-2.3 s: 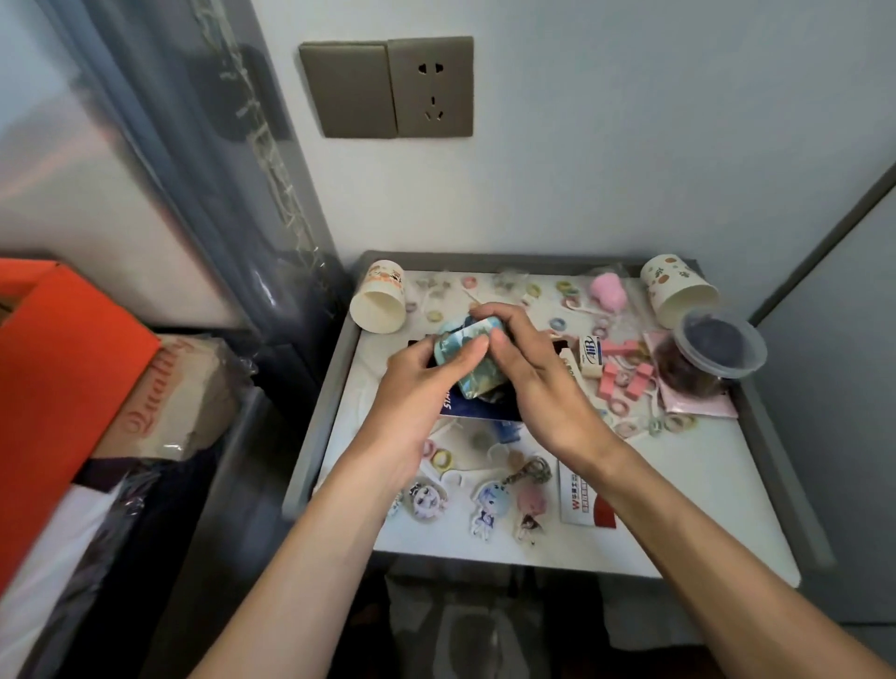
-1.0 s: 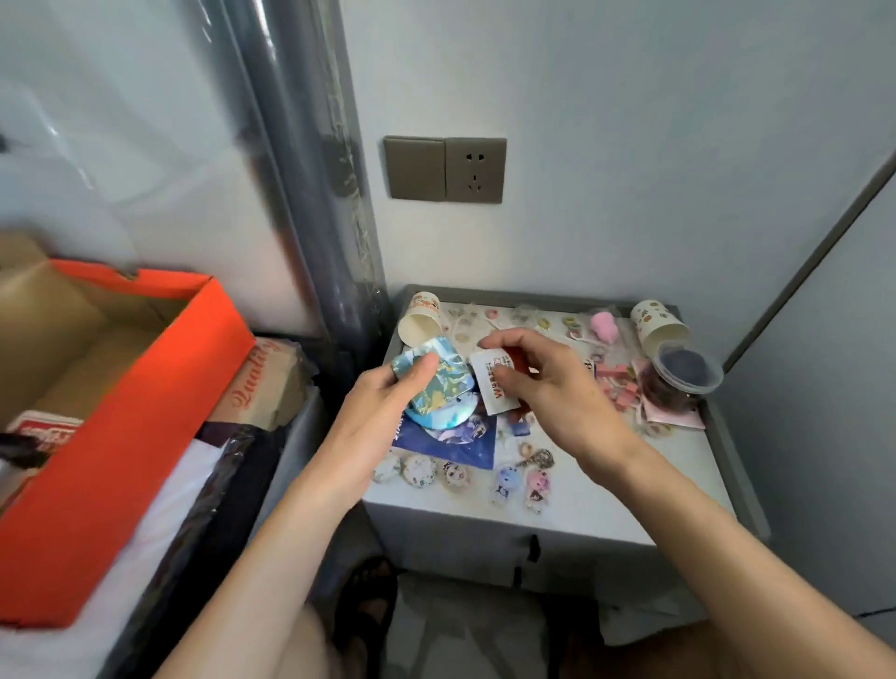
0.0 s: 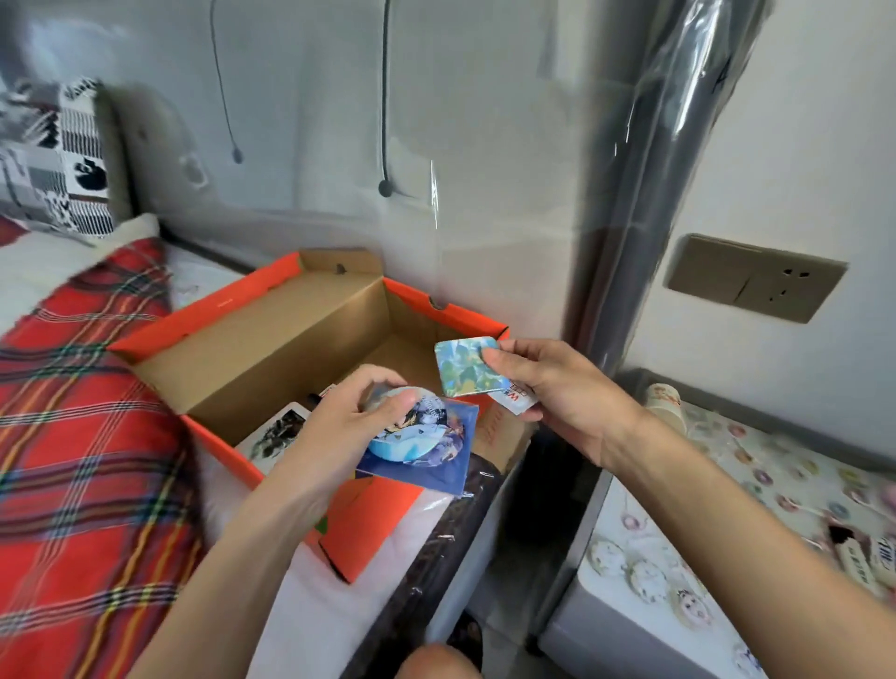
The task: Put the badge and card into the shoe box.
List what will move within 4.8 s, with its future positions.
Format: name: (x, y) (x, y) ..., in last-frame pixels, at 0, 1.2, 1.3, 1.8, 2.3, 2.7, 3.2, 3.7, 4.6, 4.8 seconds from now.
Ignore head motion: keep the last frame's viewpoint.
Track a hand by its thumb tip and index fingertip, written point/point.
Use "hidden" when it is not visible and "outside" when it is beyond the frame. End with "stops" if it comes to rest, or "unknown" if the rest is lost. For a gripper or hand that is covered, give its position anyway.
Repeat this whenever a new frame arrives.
green-blue square badge: (470, 365) (299, 365) (267, 364) (274, 424) (254, 444) stops
round light-blue anime badge: (407, 426) (278, 412) (246, 412) (169, 367) (177, 373) (175, 373) (178, 372) (180, 374) (213, 362) (213, 355)
badge in dark blue card packaging: (427, 448) (312, 421) (281, 423) (206, 365) (212, 371) (212, 370) (214, 369) (217, 368) (285, 381) (301, 360)
white and red card: (515, 396) (356, 380) (324, 377) (305, 412) (277, 438) (297, 407) (285, 417) (278, 419) stops
left hand: (412, 391)/(416, 391) (292, 366)/(309, 390) (261, 367)/(278, 389) (166, 367)/(167, 348) (169, 369)/(168, 351) (170, 368)/(171, 350) (171, 368)/(173, 350) (173, 368)/(174, 349) (218, 356)/(226, 354) (224, 350)/(241, 347)
right hand: (478, 356)/(471, 368) (315, 364)/(318, 369) (293, 361)/(296, 363) (285, 413)/(295, 412) (254, 432)/(270, 425) (302, 406)/(304, 395) (282, 420)/(306, 407) (275, 426)/(295, 418) (313, 359)/(305, 358) (338, 351)/(327, 344)

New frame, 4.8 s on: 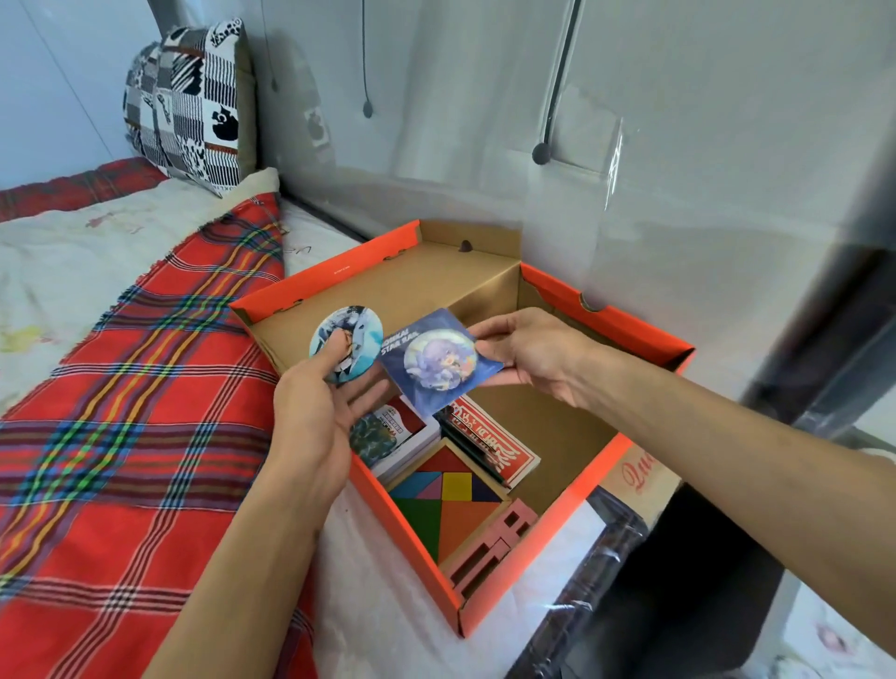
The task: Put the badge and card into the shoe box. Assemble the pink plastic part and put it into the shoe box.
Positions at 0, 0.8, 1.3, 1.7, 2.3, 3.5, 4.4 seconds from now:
round light-blue anime badge: (346, 343) (385, 360) (377, 360) (390, 367) (407, 412) (386, 440) hidden
badge in dark blue card packaging: (438, 360) (443, 419) (431, 499) (437, 500) (437, 500) (437, 500) hidden
left hand: (354, 335)/(370, 333) (380, 349)/(389, 348) (361, 353)/(372, 370) (382, 360)/(389, 366) (328, 403)/(333, 389) (371, 389)/(377, 384) outside
right hand: (476, 351)/(466, 341) (476, 393)/(484, 397) (458, 470)/(470, 459) (448, 409)/(457, 416) (419, 415)/(423, 419) (431, 422)/(438, 435) outside

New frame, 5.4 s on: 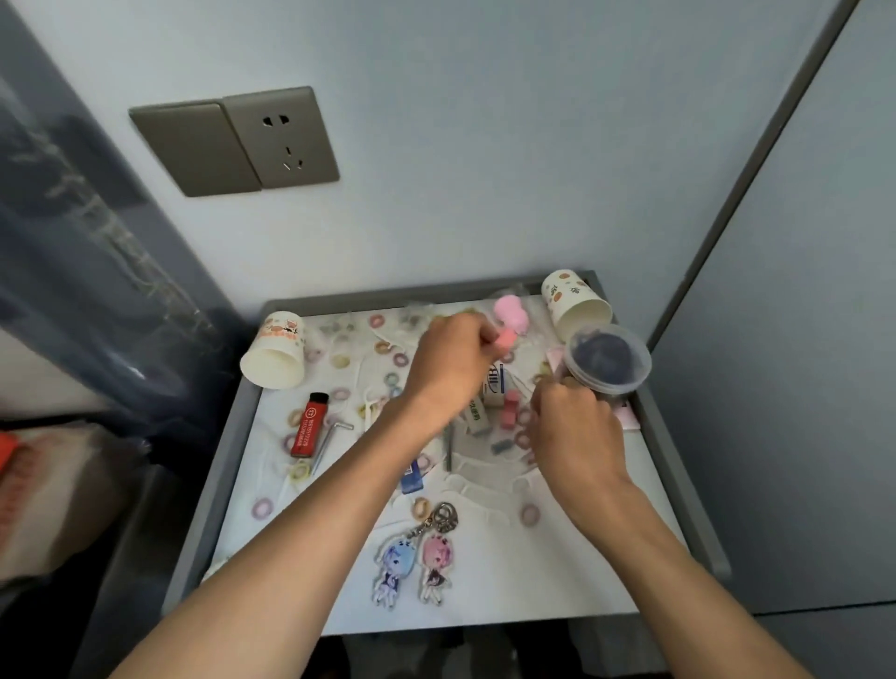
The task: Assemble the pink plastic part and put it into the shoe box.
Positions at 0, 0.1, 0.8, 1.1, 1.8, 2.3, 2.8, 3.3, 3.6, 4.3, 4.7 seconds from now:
pink plastic puzzle piece: (504, 340) (458, 345) (379, 405) (382, 414) (367, 435) (329, 433) (332, 425) (341, 413) stops
pink plastic puzzle piece: hidden hidden hidden hidden (391, 420) (362, 395) (355, 400) (365, 403) (367, 400) stops
pink plastic puzzle piece: (510, 409) (510, 409) hidden hidden hidden hidden (396, 409) (407, 408) stops
left hand: (495, 343)/(490, 340) (462, 355)/(447, 332) (383, 392)/(387, 382) (386, 398)/(391, 388) (381, 395)/(392, 398) (356, 383)/(371, 383) (343, 384)/(359, 393) (338, 382)/(371, 396) (347, 388)/(367, 390) (345, 386)/(358, 388) (350, 389)/(360, 387)
right hand: (546, 420)/(546, 389) (548, 420)/(550, 377) (515, 419)/(524, 397) (524, 405)/(527, 393) (398, 428)/(397, 424) (376, 400)/(366, 412) (354, 411)/(359, 413) (367, 413)/(369, 403) (369, 411)/(368, 398) (371, 410)/(371, 388) (373, 414)/(373, 386)

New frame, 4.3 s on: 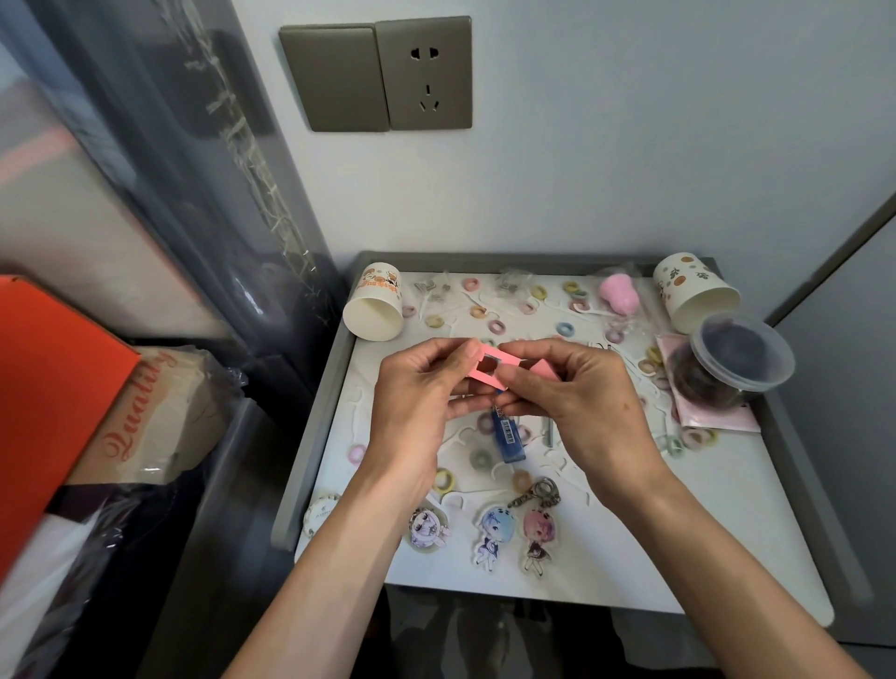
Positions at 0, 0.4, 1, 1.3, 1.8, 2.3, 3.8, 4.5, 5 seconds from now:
pink plastic puzzle piece: (484, 368) (487, 370) (483, 375) (471, 370) (483, 400) (480, 393) (241, 398) outside outside
pink plastic puzzle piece: (543, 370) (544, 373) (540, 375) (546, 372) (522, 348) (492, 364) hidden hidden hidden
left hand: (474, 345)/(486, 348) (479, 349)/(488, 348) (480, 347)/(482, 345) (460, 347)/(461, 343) (482, 374)/(482, 369) (477, 369)/(484, 366) (220, 372)/(246, 382) outside outside
right hand: (502, 373)/(500, 350) (503, 377)/(501, 348) (496, 372)/(495, 346) (511, 371)/(525, 368) (514, 351)/(508, 379) (490, 381)/(484, 358) (271, 441)/(248, 354) outside outside

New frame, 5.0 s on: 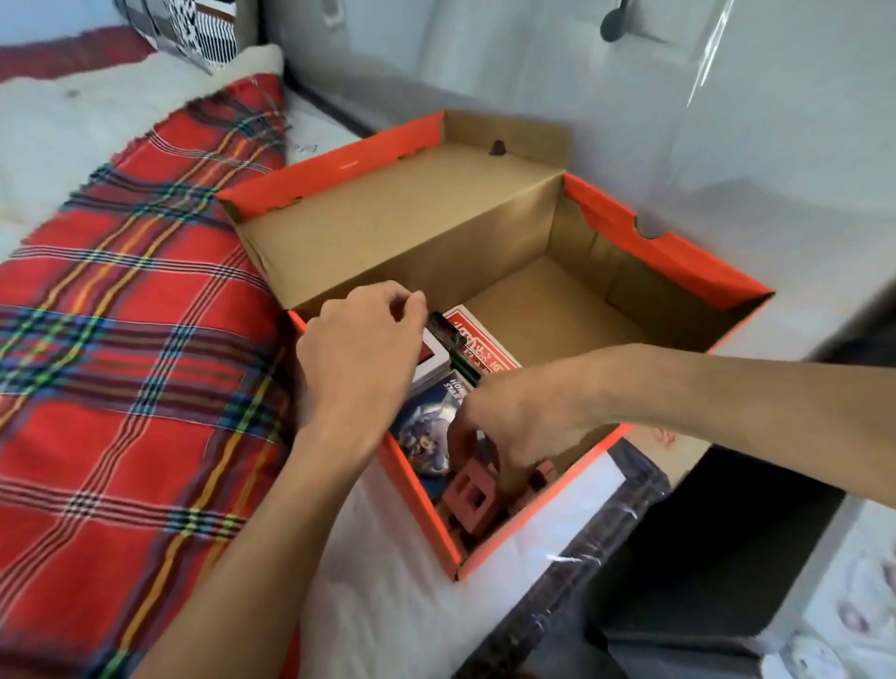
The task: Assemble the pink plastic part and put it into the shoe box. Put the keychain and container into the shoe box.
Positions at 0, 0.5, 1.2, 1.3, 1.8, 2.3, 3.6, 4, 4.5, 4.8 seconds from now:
pink plastic puzzle piece: (473, 496) (471, 519) (466, 521) (473, 517) hidden hidden hidden hidden hidden hidden
small round white patterned badge: outside outside outside outside outside outside outside outside outside (760, 397)
small round purple character badge: outside outside outside outside outside outside hidden hidden outside (862, 464)
left hand: (411, 286)/(409, 308) (411, 291)/(414, 303) (415, 296)/(417, 311) (421, 299)/(423, 312) (840, 474)/(854, 495) (822, 674)/(878, 642) outside outside outside (795, 463)/(788, 370)
right hand: (485, 498)/(475, 471) (489, 487)/(468, 479) (476, 488)/(439, 494) (488, 470)/(449, 469) outside outside outside outside outside (795, 409)/(797, 434)

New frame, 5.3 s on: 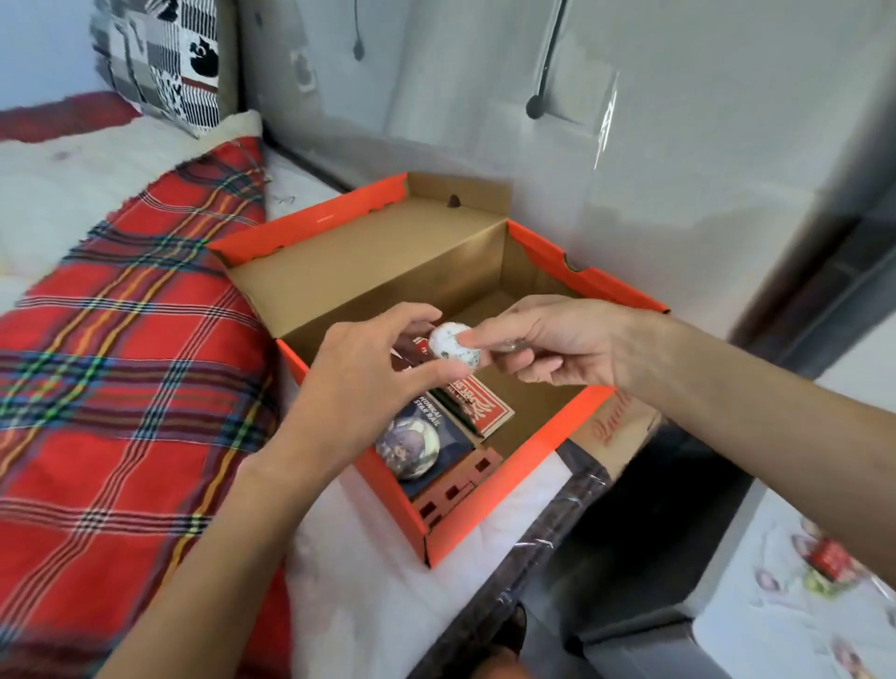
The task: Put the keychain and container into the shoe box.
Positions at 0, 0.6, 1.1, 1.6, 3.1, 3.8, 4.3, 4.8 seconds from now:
small round white patterned badge: (454, 346) (433, 513) (435, 516) (435, 516) hidden hidden hidden hidden
small round purple character badge: (507, 344) (472, 406) (447, 449) (478, 489) hidden hidden hidden hidden
left hand: (453, 350)/(438, 320) (408, 333)/(400, 332) (404, 334)/(401, 334) (405, 336)/(401, 337) outside outside outside outside
right hand: (462, 354)/(493, 359) (422, 508)/(441, 496) (429, 485)/(426, 474) (466, 480)/(458, 466) outside outside outside outside

